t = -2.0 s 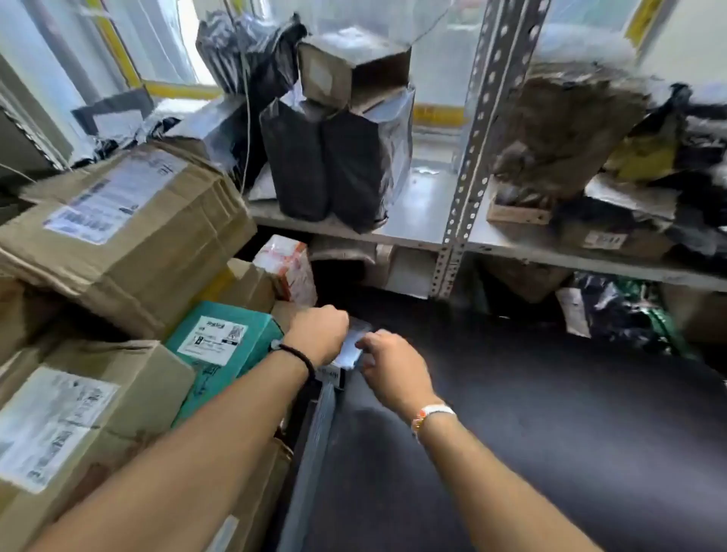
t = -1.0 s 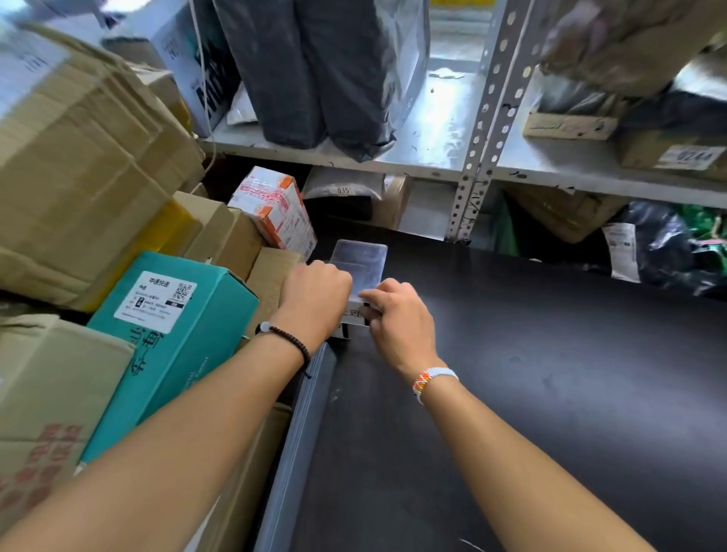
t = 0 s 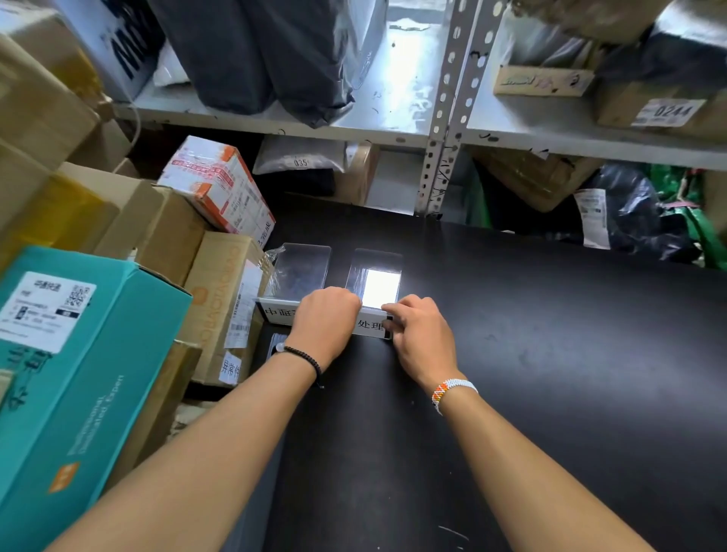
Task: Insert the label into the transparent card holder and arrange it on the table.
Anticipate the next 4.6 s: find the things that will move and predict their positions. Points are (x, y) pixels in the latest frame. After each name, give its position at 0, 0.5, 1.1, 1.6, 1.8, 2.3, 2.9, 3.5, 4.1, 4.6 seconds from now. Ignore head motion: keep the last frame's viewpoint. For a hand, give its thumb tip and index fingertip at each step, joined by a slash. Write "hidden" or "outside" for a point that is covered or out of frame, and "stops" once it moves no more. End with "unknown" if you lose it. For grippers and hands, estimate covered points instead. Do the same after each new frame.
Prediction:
clear card holder labeled 处理中: (295, 282) (295, 282) (299, 278) (360, 245) (433, 264) (467, 311) stops
clear card holder labeled 已完成: hidden hidden hidden (314, 290) (314, 290) (314, 290) (314, 290) (314, 290) (304, 273) (486, 262)
left hand: (339, 305)/(353, 303) (353, 317)/(349, 296) (272, 283)/(279, 278) (338, 264)/(347, 257) (407, 283)/(417, 278) (442, 331)/(447, 333) (450, 328)/(455, 326) (315, 278)/(325, 268) (272, 277)/(282, 276) (459, 290)/(458, 280)
right hand: (390, 317)/(386, 308) (373, 322)/(382, 291) (300, 302)/(299, 294) (366, 283)/(366, 269) (440, 298)/(440, 282) (477, 343)/(473, 330) (477, 344)/(474, 328) (359, 332)/(370, 295) (312, 307)/(302, 295) (477, 301)/(478, 286)

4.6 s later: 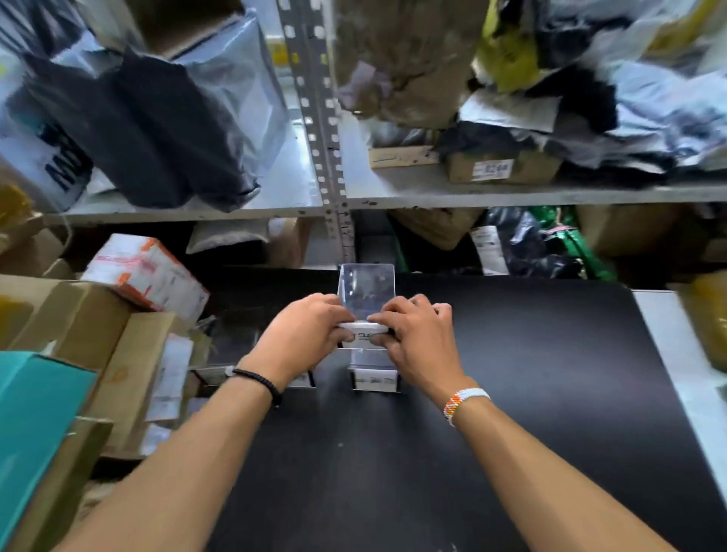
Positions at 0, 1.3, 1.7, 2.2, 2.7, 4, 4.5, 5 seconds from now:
clear card holder labeled 已完成: (366, 305) (463, 356) stops
clear card holder labeled 异常件: (227, 353) (227, 353) (227, 353) (227, 353) (234, 341) (553, 359) (556, 358) (559, 360)
left hand: (351, 332)/(351, 323) (454, 377)/(453, 369) (460, 381)/(455, 363) (307, 337)/(311, 320) (205, 356)/(210, 351) (546, 384)/(545, 379) (549, 386)/(550, 379) (552, 395)/(551, 359)
right hand: (373, 339)/(371, 325) (473, 383)/(467, 370) (468, 387)/(468, 361) (332, 370)/(339, 340) (236, 358)/(231, 359) (578, 390)/(570, 374) (581, 392)/(576, 374) (586, 397)/(580, 368)

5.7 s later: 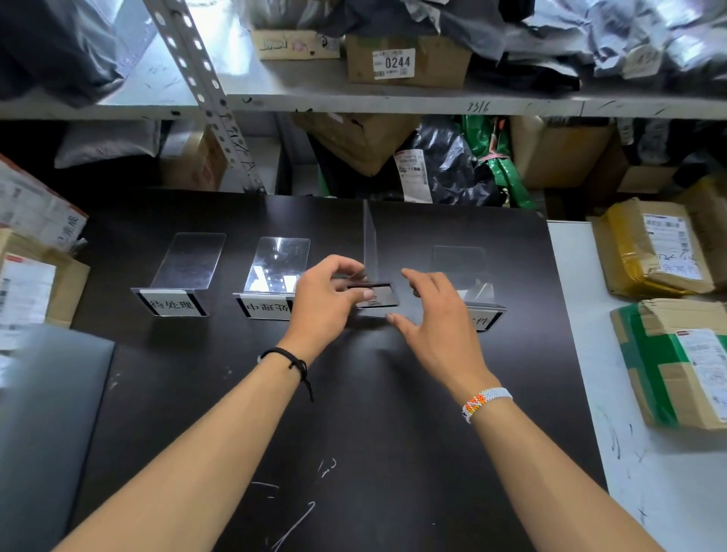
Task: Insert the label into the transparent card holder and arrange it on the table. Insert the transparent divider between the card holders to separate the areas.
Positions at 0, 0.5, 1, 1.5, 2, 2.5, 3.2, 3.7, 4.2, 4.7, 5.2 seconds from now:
clear card holder labeled 处理中: (274, 278) (274, 278) (274, 278) (277, 266) (274, 258) (285, 272) stops
clear card holder labeled 已完成: (371, 264) (376, 278) stops
left hand: (370, 296)/(362, 273) (353, 314)/(347, 299) (349, 314)/(343, 300) (277, 300)/(279, 266) (271, 296)/(262, 275) (270, 312)/(251, 290) (255, 310)/(249, 296) (191, 327)/(176, 293) outside outside outside
right hand: (391, 315)/(406, 271) (382, 302)/(374, 299) (379, 302)/(371, 297) (330, 297)/(330, 274) (275, 295)/(282, 268) (280, 300)/(270, 296) (263, 290)/(260, 287) (202, 321)/(211, 288) outside/(36, 394) outside/(26, 450) (6, 504)/(19, 511)

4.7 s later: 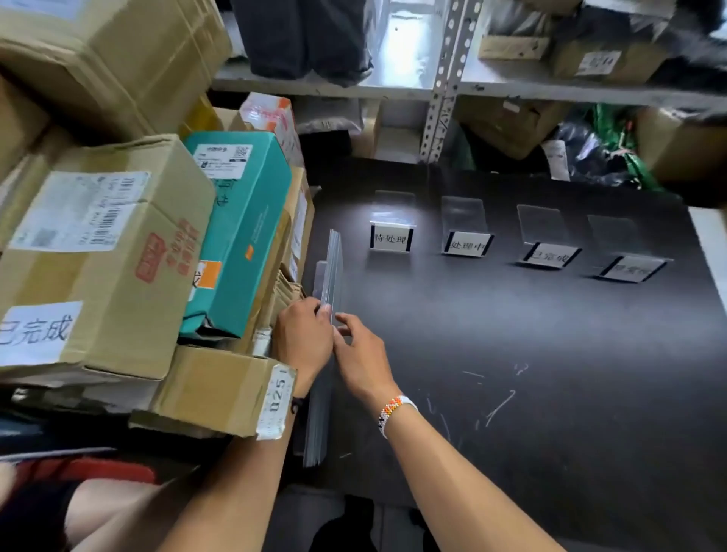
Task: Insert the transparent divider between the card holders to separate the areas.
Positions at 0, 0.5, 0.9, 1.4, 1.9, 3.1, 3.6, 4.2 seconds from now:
long transparent plastic divider: (329, 347) (335, 350) (371, 360) (400, 335) (396, 343) (396, 343) (419, 344) (456, 275)
long transparent plastic divider: hidden hidden hidden hidden (325, 353) (377, 360) (402, 362) (442, 298)
left hand: (321, 304)/(322, 318) (326, 325)/(318, 332) (318, 325)/(316, 339) (327, 308)/(317, 332) (326, 305)/(322, 335) (319, 325)/(313, 332) (345, 314)/(336, 276) (433, 294)/(441, 269)
right hand: (330, 323)/(335, 314) (342, 341)/(346, 349) (389, 359)/(392, 362) (364, 335)/(380, 313) (324, 349)/(328, 340) (385, 355)/(392, 346) (415, 354)/(419, 346) (452, 283)/(453, 278)

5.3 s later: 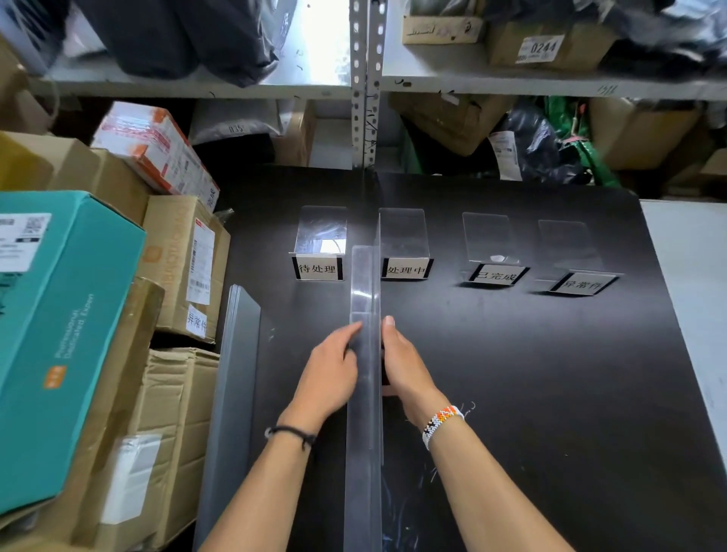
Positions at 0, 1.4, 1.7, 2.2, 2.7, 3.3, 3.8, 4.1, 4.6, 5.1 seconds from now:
long transparent plastic divider: (363, 438) (365, 459) stops
long transparent plastic divider: hidden hidden hidden hidden (249, 428) (332, 358) (396, 312) (513, 327) (474, 348) (467, 346)
long transparent plastic divider: hidden hidden hidden hidden (244, 435) (326, 367) (388, 323) (502, 339) (477, 365) (470, 363)
left hand: (344, 352)/(360, 323) (231, 347)/(219, 318) (222, 354)/(220, 333) (213, 354)/(212, 334) (223, 375)/(220, 375) (235, 382)/(218, 340) (239, 382)/(215, 338) (245, 373)/(215, 341) (280, 341)/(246, 302) (255, 352)/(243, 315)
right hand: (389, 314)/(363, 325) (241, 375)/(259, 333) (222, 416)/(241, 378) (223, 419)/(240, 392) (248, 432)/(250, 433) (334, 389)/(335, 441) (422, 385)/(407, 326) (551, 374)/(548, 316) (513, 353)/(500, 333) (492, 337)/(492, 332)

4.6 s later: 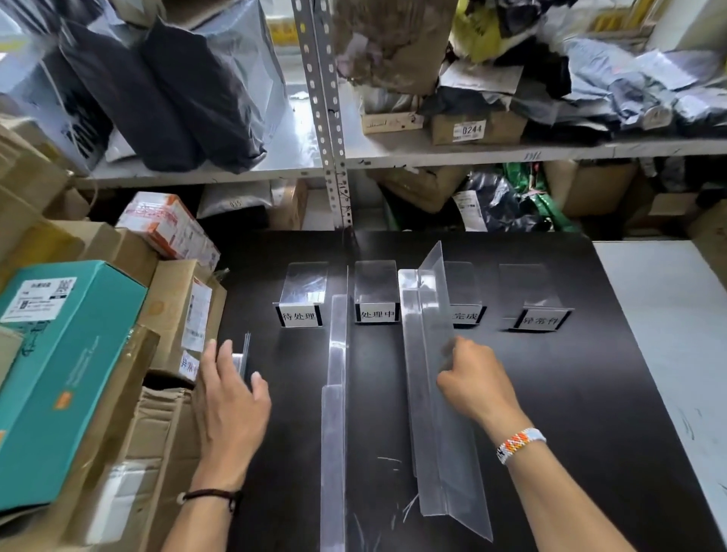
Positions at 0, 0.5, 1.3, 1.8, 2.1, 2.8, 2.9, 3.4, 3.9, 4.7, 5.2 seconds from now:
long transparent plastic divider: (334, 472) (334, 472) (334, 472) (330, 492) (331, 489) (333, 464) stops
long transparent plastic divider: (434, 381) (431, 381) (424, 385) (422, 387) (422, 387) (421, 385) (423, 384) (424, 368) (426, 366) stops
long transparent plastic divider: (438, 398) (434, 397) (427, 402) (425, 403) (425, 403) (424, 402) (426, 402) (436, 466) (439, 482) (445, 489) (445, 489)
left hand: (256, 379)/(228, 345) (236, 391)/(227, 358) (265, 384)/(258, 350) (333, 407)/(350, 396) (334, 403)/(351, 393) (429, 356)/(431, 352) (432, 358)/(443, 365) (429, 385)/(445, 396) (431, 400)/(441, 376) (428, 397)/(429, 367) (215, 404)/(202, 386)
right hand: (457, 381)/(449, 364) (443, 369)/(442, 364) (422, 365)/(432, 346) (346, 410)/(334, 390) (347, 406)/(334, 390) (457, 351)/(448, 342) (448, 361)/(435, 350) (439, 362)/(426, 351) (446, 376)/(436, 363) (469, 359)/(463, 346) (249, 432)/(252, 395)

